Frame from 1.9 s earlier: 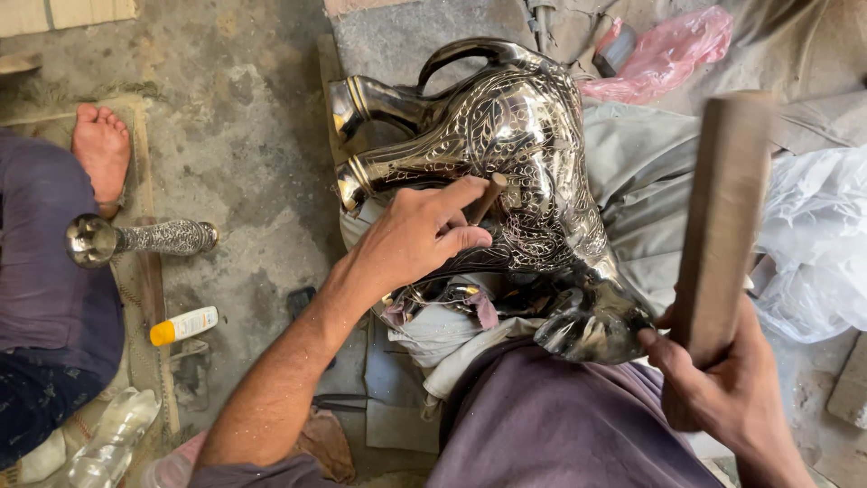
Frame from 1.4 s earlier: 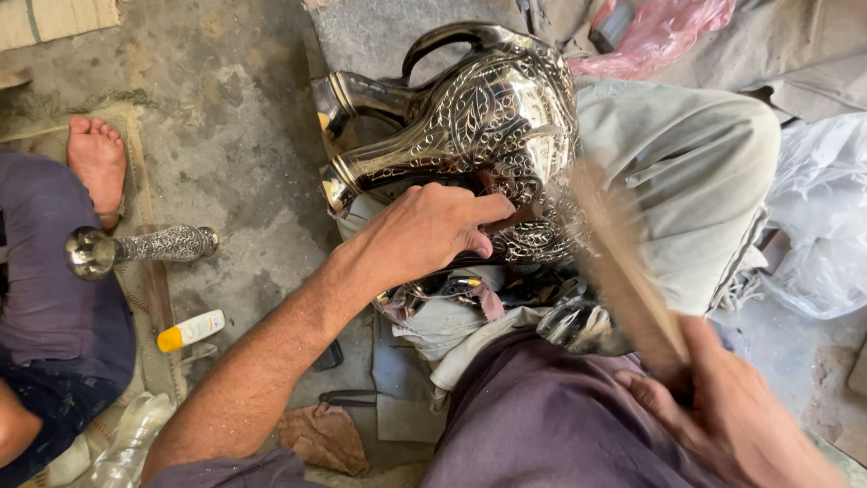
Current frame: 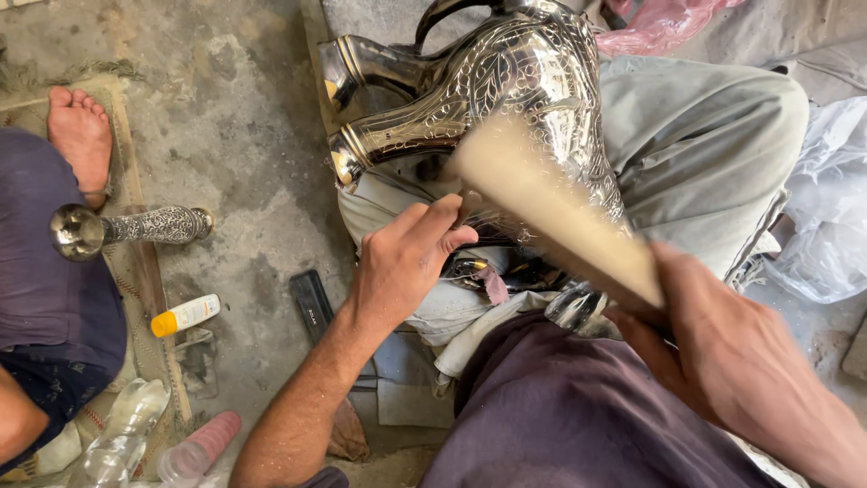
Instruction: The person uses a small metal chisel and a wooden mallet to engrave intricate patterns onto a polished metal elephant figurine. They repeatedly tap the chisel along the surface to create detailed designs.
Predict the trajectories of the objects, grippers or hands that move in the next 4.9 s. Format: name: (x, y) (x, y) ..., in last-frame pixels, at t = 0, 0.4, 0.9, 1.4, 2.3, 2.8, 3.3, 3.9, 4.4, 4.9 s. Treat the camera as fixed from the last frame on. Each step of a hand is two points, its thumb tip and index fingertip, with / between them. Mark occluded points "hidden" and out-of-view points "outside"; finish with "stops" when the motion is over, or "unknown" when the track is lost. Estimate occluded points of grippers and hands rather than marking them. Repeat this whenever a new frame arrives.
small metal chisel: (463, 209) (462, 231) (505, 194) (523, 211) (520, 227) (517, 227) (493, 148) (551, 171) (489, 159) (531, 181)
wooden mallet stick: (576, 230) (607, 242) (628, 218) (595, 211) (602, 241) (624, 238) (825, 144) (720, 178) (625, 142) (658, 193)
left hand: (475, 236)/(459, 195) (473, 244)/(459, 219) (496, 229)/(499, 177) (483, 213)/(519, 202) (476, 227)/(507, 221) (467, 224)/(500, 219) (508, 186)/(498, 136) (512, 194)/(545, 167) (500, 192)/(487, 146) (491, 199)/(521, 175)
right hand: (626, 326)/(659, 253) (623, 329)/(676, 248) (595, 318)/(628, 252) (580, 315)/(620, 251) (567, 318)/(591, 267) (562, 315)/(588, 274) (732, 238)/(784, 214) (688, 229)/(717, 189) (687, 187)/(682, 135) (676, 231)/(685, 191)

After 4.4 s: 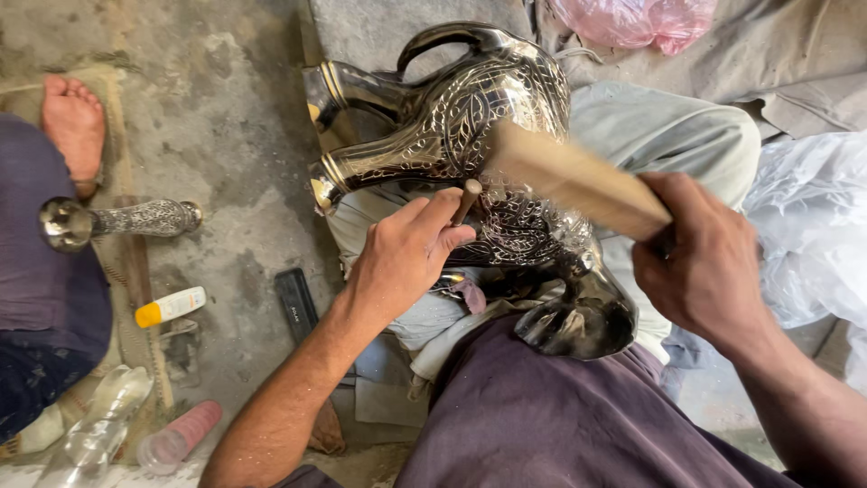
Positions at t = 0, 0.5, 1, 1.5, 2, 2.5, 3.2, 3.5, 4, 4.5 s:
small metal chisel: (463, 205) (503, 227) (447, 206) (462, 207) (403, 251) (403, 242) (490, 224) (472, 208) (492, 215) (410, 244)
wooden mallet stick: (596, 192) (629, 237) (662, 218) (614, 137) (509, 170) (504, 150) (621, 235) (650, 185) (653, 191) (511, 163)
left hand: (473, 236)/(462, 193) (465, 242)/(494, 221) (468, 239)/(441, 210) (465, 239)/(453, 207) (431, 248)/(412, 257) (432, 245)/(408, 253) (467, 247)/(479, 221) (470, 241)/(460, 208) (472, 242)/(483, 210) (440, 248)/(418, 257)
right hand: (652, 241)/(648, 193) (645, 274)/(654, 239) (685, 243)/(688, 214) (632, 188)/(639, 145) (574, 141)/(542, 117) (578, 122)/(537, 96) (653, 240)/(654, 217) (664, 228)/(677, 194) (673, 237)/(681, 195) (584, 174)/(565, 139)

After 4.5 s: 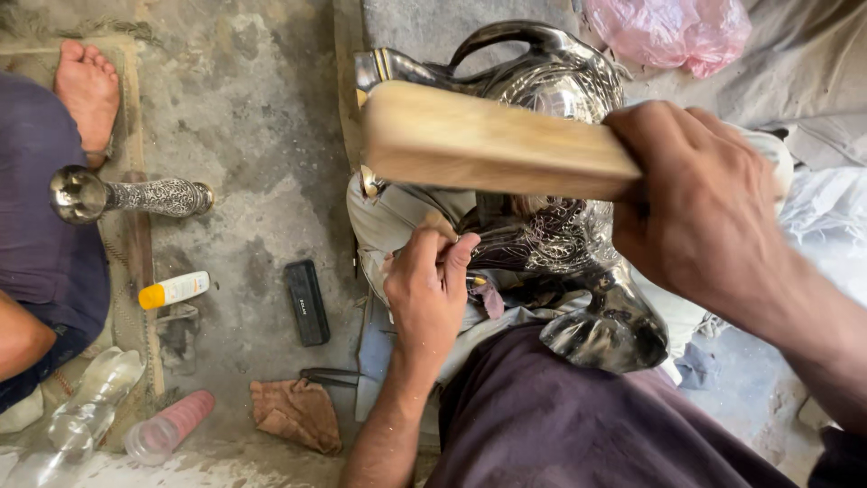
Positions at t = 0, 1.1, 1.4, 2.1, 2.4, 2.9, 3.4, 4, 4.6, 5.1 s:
small metal chisel: (444, 229) (522, 230) (513, 227) (465, 211) (491, 212) (459, 229) (461, 222) (464, 214) hidden hidden
wooden mallet stick: (562, 156) (687, 188) (668, 212) (656, 202) (679, 212) (605, 176) (539, 188) (707, 79) (535, 185) (466, 261)
left hand: (475, 236)/(450, 243) (481, 245)/(508, 226) (477, 241)/(505, 218) (480, 238)/(471, 196) (488, 243)/(484, 200) (475, 252)/(460, 220) (442, 252)/(433, 243) (449, 247)/(452, 208) (439, 252)/(422, 241) (438, 272)/(425, 259)
right hand: (637, 174)/(622, 137) (689, 214)/(705, 193) (678, 239)/(694, 214) (682, 241)/(693, 210) (700, 228)/(696, 197) (641, 187)/(640, 154) (612, 174)/(584, 139) (705, 144)/(715, 116) (581, 152)/(575, 150) (431, 234)/(423, 211)

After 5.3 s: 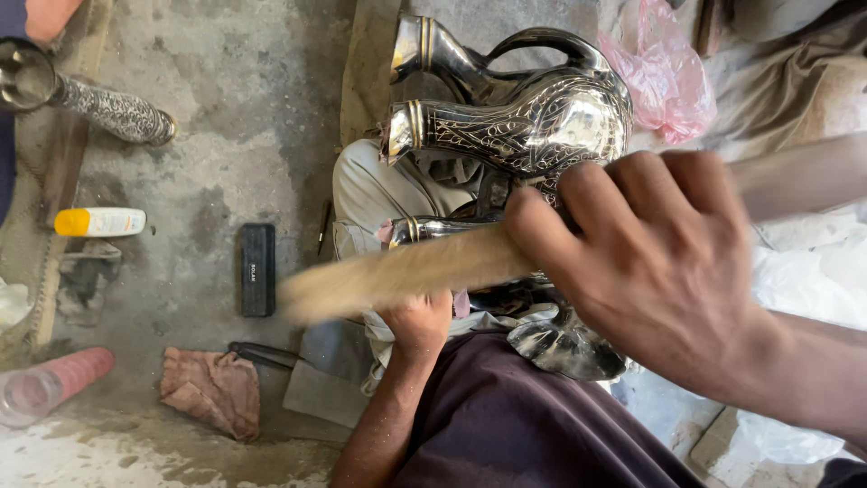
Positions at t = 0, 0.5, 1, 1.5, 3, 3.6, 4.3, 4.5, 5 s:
small metal chisel: hidden (466, 234) (534, 239) (507, 232) (542, 224) (437, 233) (516, 204) (539, 213) (528, 198)
wooden mallet stick: (569, 237) (650, 205) (660, 257) (633, 264) (663, 236) (645, 171) (652, 194) (682, 238) (655, 194)
left hand: (439, 257)/(427, 238) (484, 245)/(466, 234) (492, 242)/(521, 225) (501, 247)/(505, 224) (491, 238)/(523, 220) (472, 235)/(449, 230) (510, 222)/(511, 203) (517, 238)/(527, 212) (494, 205)/(525, 192)
right hand: (533, 211)/(541, 197) (708, 199)/(705, 191) (656, 264)/(680, 247) (655, 292)/(663, 263) (666, 275)/(684, 243) (692, 169)/(686, 127) (711, 221)/(705, 177) (699, 260)/(708, 216) (682, 236)/(689, 188)

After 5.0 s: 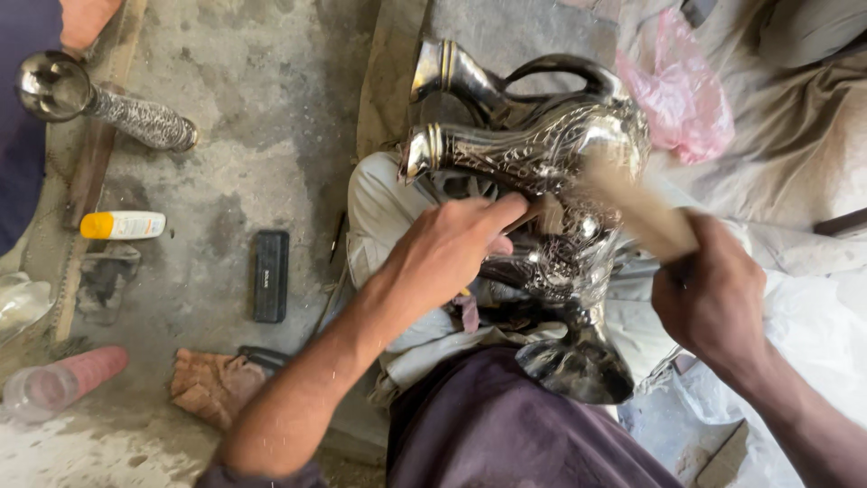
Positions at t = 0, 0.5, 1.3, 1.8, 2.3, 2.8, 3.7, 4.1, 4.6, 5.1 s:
small metal chisel: (526, 216) (445, 240) hidden hidden (440, 231) (475, 202) (432, 233) (418, 249) (405, 252) (452, 236)
wooden mallet stick: (650, 220) (608, 191) (529, 221) (509, 212) (572, 171) (678, 184) (566, 156) (551, 247) (646, 170) (555, 202)
left hand: (492, 221)/(524, 210) (468, 240)/(449, 239) (431, 260)/(427, 264) (437, 254)/(434, 256) (465, 243)/(444, 241) (484, 234)/(464, 207) (458, 245)/(439, 246) (453, 260)/(438, 257) (441, 248)/(411, 241) (443, 245)/(423, 250)
right hand: (675, 262)/(683, 215) (647, 178)/(634, 149) (548, 181)/(514, 157) (495, 207)/(483, 188) (633, 176)/(606, 133) (746, 210)/(722, 162) (611, 144)/(594, 117) (556, 207)/(537, 191) (698, 168)/(678, 149) (546, 176)/(523, 164)

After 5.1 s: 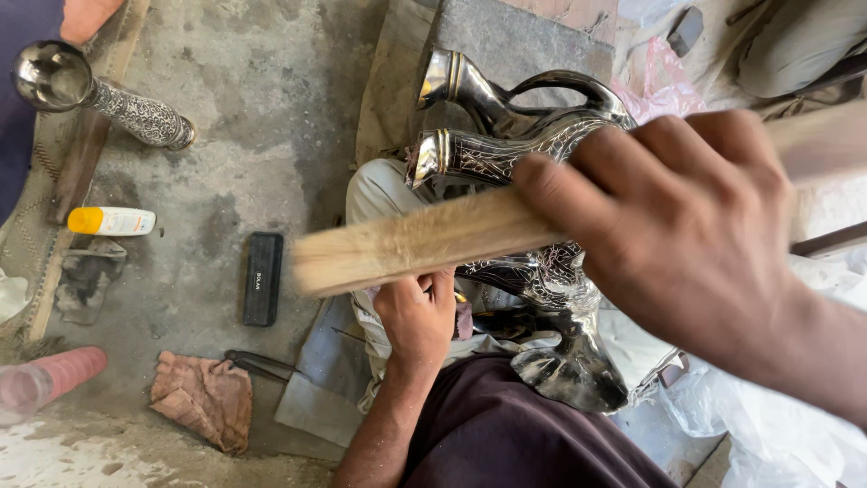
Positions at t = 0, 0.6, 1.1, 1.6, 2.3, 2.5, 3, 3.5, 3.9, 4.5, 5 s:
small metal chisel: (459, 242) (518, 224) (537, 225) (484, 208) (455, 239) (447, 248) (429, 268) (403, 260) (415, 255) (431, 246) (474, 207)
wooden mallet stick: (576, 206) (665, 221) (713, 234) (612, 208) (520, 216) (558, 212) (599, 210) (613, 149) (459, 237) (608, 178) (652, 163)
left hand: (449, 251)/(428, 255) (477, 233)/(510, 216) (493, 228)/(530, 212) (462, 224)/(481, 191) (440, 259)/(425, 264) (440, 264)/(425, 259) (456, 265)/(438, 259) (441, 254)/(409, 249) (438, 268)/(422, 261) (453, 249)/(432, 247) (476, 237)/(467, 204)
right hand: (567, 181)/(545, 170) (658, 272)/(681, 244) (643, 285)/(677, 260) (640, 237)/(642, 202) (565, 176)/(544, 156) (530, 202)/(534, 179) (558, 200)/(566, 187) (627, 129)/(625, 127) (508, 184)/(500, 175) (597, 163)/(587, 158) (703, 201)/(703, 159)

